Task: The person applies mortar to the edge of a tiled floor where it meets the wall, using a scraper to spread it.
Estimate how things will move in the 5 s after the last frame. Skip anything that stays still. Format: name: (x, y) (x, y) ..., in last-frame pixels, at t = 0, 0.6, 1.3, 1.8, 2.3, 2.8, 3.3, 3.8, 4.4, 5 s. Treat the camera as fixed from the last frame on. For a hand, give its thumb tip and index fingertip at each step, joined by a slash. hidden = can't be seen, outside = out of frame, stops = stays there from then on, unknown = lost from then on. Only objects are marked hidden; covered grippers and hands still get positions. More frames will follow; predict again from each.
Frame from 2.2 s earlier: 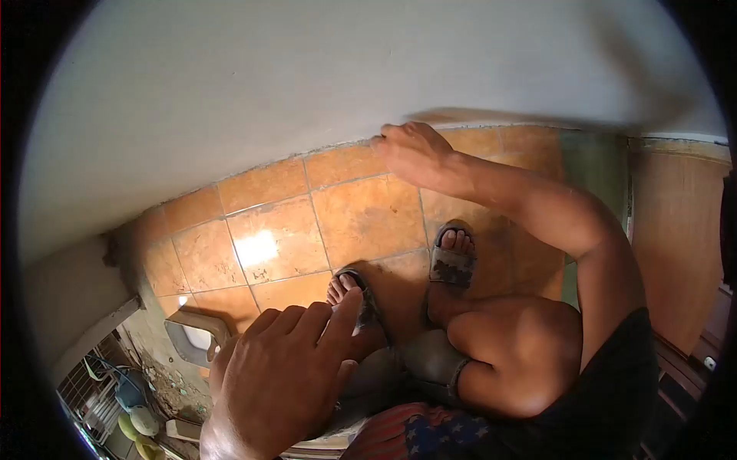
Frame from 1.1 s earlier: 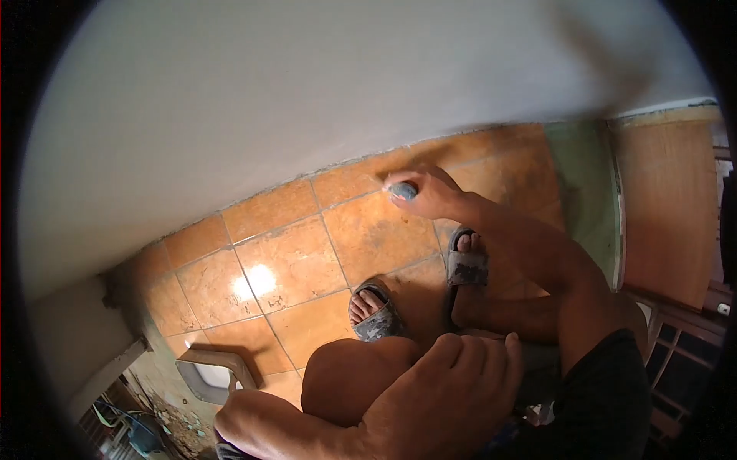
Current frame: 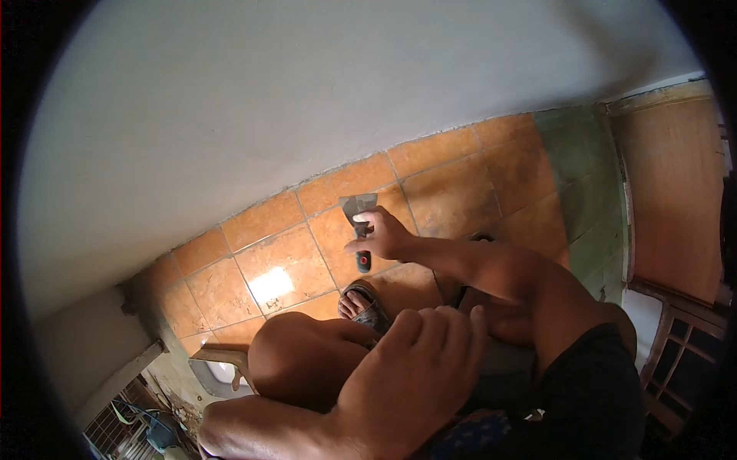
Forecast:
metal scraper with black and red handle: (362, 230) (401, 189) (362, 180) (363, 180) (362, 178) (363, 177) (362, 185) (355, 180) stops
left hand: (440, 364)/(472, 310) (453, 314)/(451, 298) (454, 316)/(457, 278) (451, 321)/(463, 271) (460, 325)/(468, 274) (459, 325)/(465, 275) (463, 323)/(464, 280) (462, 332)/(460, 294) (465, 339)/(461, 309) (478, 338)/(460, 313)
right hand: (347, 259)/(351, 231) (401, 200)/(403, 182) (352, 194)/(359, 177) (357, 191)/(362, 174) (356, 188)/(361, 171) (356, 185)/(362, 169) (355, 197)/(360, 180) (349, 189)/(353, 173) (352, 192)/(352, 183) (345, 196)/(350, 181)

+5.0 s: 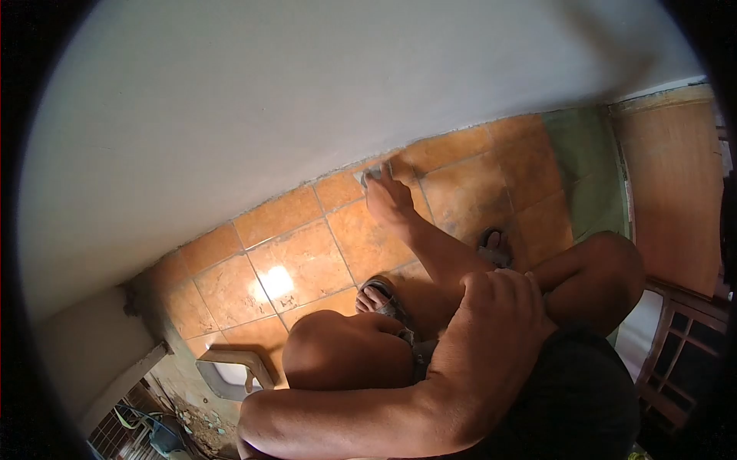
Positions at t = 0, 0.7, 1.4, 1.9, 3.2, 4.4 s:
metal scraper with black and red handle: (373, 181) (367, 178) (363, 177) (360, 186) (338, 195) (384, 188)
left hand: (522, 319)/(503, 296) (541, 316)/(513, 290) (512, 316)/(501, 292) (510, 318)/(501, 292) (494, 299)/(489, 281) (493, 327)/(502, 286)
right hand: (366, 191)/(369, 177) (362, 189)/(364, 170) (359, 190)/(360, 171) (353, 198)/(354, 178) (336, 213)/(333, 193) (388, 205)/(379, 195)

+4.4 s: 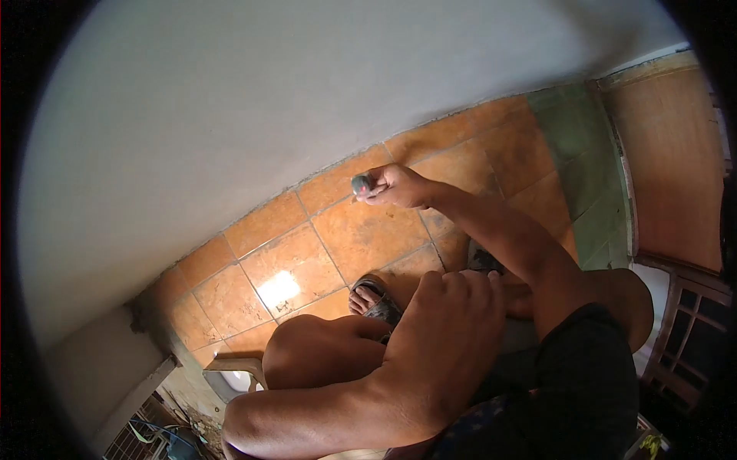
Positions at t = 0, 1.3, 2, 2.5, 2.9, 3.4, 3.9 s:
metal scraper with black and red handle: (362, 186) (446, 131) (435, 134) (434, 129) (435, 128) (431, 126) (425, 132)
left hand: (468, 327)/(477, 282) (471, 303)/(483, 271) (471, 302)/(483, 274) (463, 310)/(478, 260) (463, 293)/(475, 262) (466, 287)/(475, 257) (471, 290)/(480, 262)
right hand: (367, 203)/(358, 194) (433, 125)/(440, 125) (420, 127)/(428, 128) (419, 123)/(427, 125) (419, 122)/(427, 125) (416, 126)/(424, 127) (411, 127)/(421, 129)

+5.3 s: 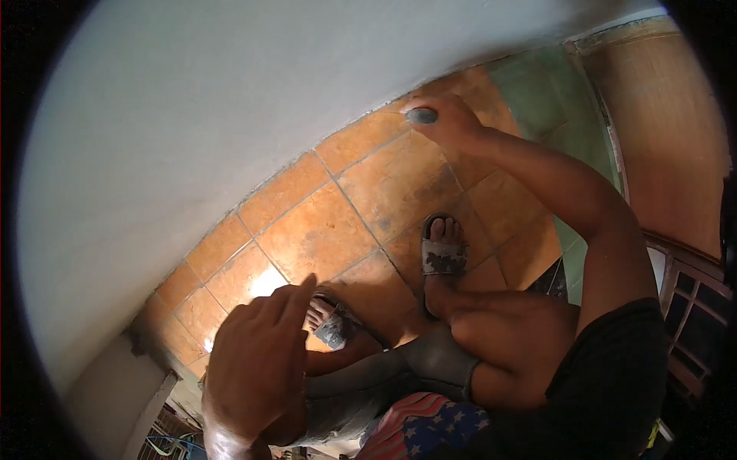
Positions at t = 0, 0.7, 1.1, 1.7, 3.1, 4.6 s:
metal scraper with black and red handle: (418, 115) (365, 198) (385, 149) (421, 129) (358, 198) (316, 230)
left hand: (306, 345)/(315, 285) (331, 347)/(335, 297) (323, 362)/(333, 313) (330, 350)/(331, 301) (340, 344)/(348, 279) (352, 425)/(343, 382)
right hand: (412, 120)/(407, 110) (372, 203)/(365, 195) (389, 162)/(375, 148) (426, 137)/(416, 125) (360, 206)/(360, 199) (325, 279)/(319, 246)

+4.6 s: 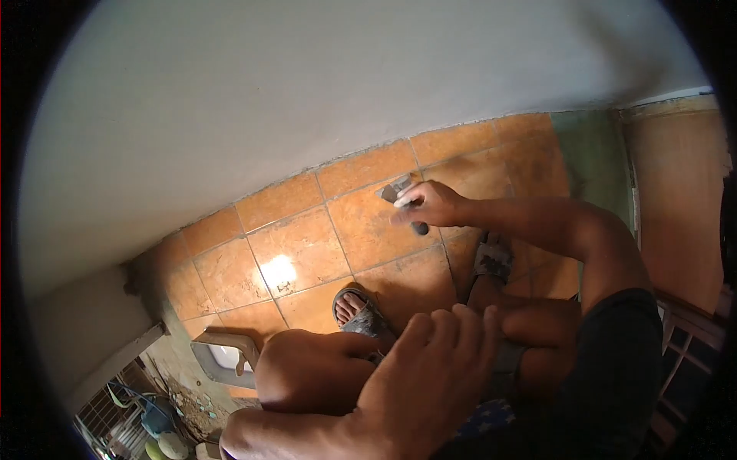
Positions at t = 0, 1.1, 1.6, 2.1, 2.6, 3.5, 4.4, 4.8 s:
metal scraper with black and red handle: (408, 204) (390, 164) (388, 166) (380, 164) (370, 170) (351, 182) (369, 174) (356, 174)
left hand: (459, 371)/(489, 302) (381, 372)/(413, 317) (392, 351)/(410, 305) (388, 369)/(419, 311) (391, 365)/(418, 310) (394, 357)/(411, 309) (386, 348)/(403, 300) (395, 362)/(412, 315)
right hand: (409, 248)/(400, 221) (385, 175)/(391, 158) (383, 175)/(389, 159) (377, 177)/(380, 161) (370, 188)/(372, 172) (344, 193)/(349, 182) (368, 184)/(368, 177) (352, 186)/(349, 175)

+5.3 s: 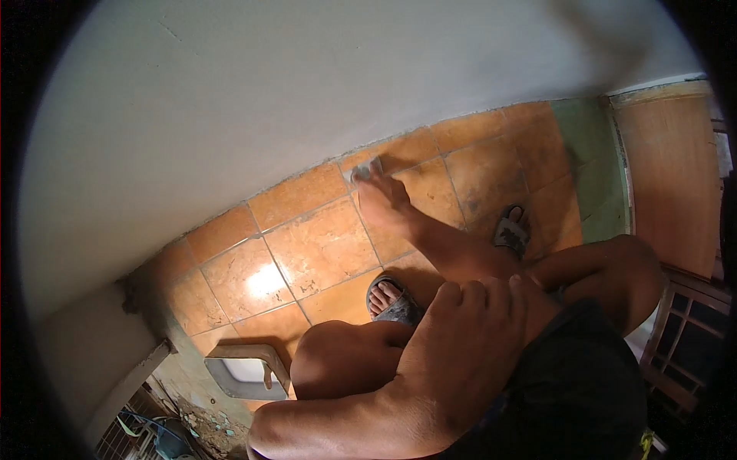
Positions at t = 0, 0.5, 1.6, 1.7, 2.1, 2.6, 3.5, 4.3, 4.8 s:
metal scraper with black and red handle: (367, 176) (361, 166) (340, 179) (339, 177) (341, 180) (342, 175) (337, 177) (324, 184) (316, 187)
left hand: (495, 332)/(504, 282) (500, 338)/(508, 289) (502, 325)/(493, 293) (499, 327)/(493, 288) (494, 329)/(495, 286) (492, 340)/(497, 293) (485, 324)/(490, 276) (480, 333)/(482, 289) (481, 338)/(475, 296)
right hand: (364, 188)/(355, 170) (361, 183)/(353, 164) (342, 198)/(334, 178) (341, 198)/(334, 178) (342, 199)/(336, 180) (340, 193)/(337, 174) (337, 195)/(334, 177) (323, 204)/(321, 189) (315, 203)/(314, 190)

